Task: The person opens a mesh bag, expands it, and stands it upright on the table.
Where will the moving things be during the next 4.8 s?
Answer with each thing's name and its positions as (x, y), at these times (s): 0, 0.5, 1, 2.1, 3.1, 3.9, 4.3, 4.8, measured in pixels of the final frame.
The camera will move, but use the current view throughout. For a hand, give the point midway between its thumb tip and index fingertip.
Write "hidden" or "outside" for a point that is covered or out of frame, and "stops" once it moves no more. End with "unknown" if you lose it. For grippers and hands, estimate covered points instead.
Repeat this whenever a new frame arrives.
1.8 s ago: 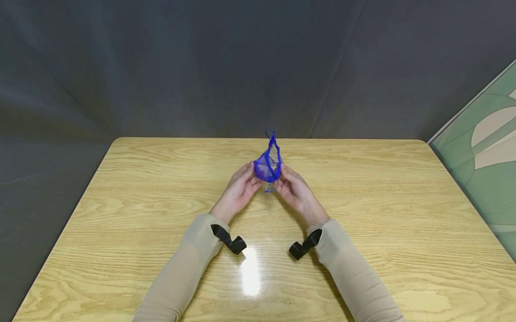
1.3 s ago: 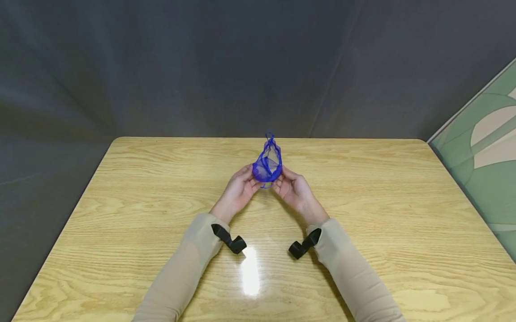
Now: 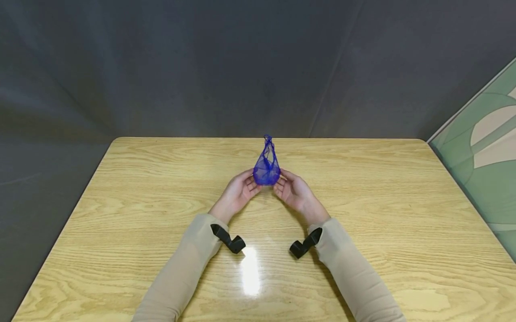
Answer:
right hand: (284, 170) (284, 170) (285, 172) (286, 171) (291, 156) (293, 160) (296, 159) (300, 159)

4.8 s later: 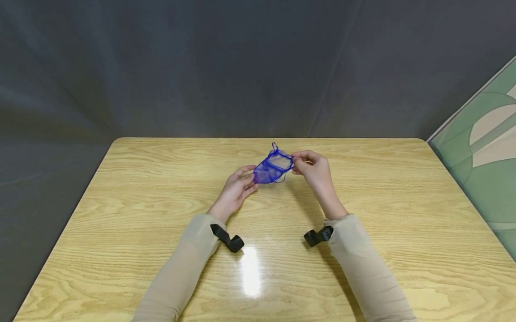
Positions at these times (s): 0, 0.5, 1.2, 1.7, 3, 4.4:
blue mesh drawstring bag: (272, 167) (272, 168) (272, 170) (273, 171) (273, 173) (281, 161)
left hand: (260, 171) (262, 173) (264, 177) (265, 178) (268, 180) (270, 176)

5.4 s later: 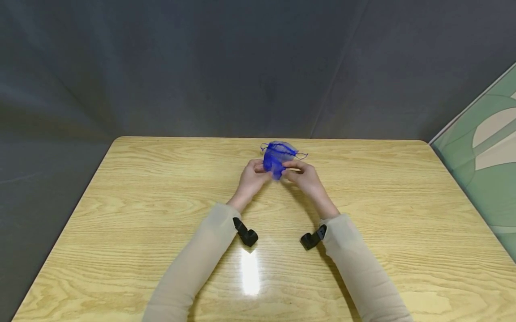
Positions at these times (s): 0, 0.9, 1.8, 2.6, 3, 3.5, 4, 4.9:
blue mesh drawstring bag: (278, 160) (275, 162) (274, 166) (272, 167) (272, 169) (271, 170) (272, 170) (273, 174)
left hand: (275, 167) (265, 165) (262, 163) (260, 163) (260, 165) (258, 165) (259, 168) (267, 177)
right hand: (289, 169) (298, 161) (298, 161) (297, 160) (299, 161) (298, 163) (298, 159) (291, 157)

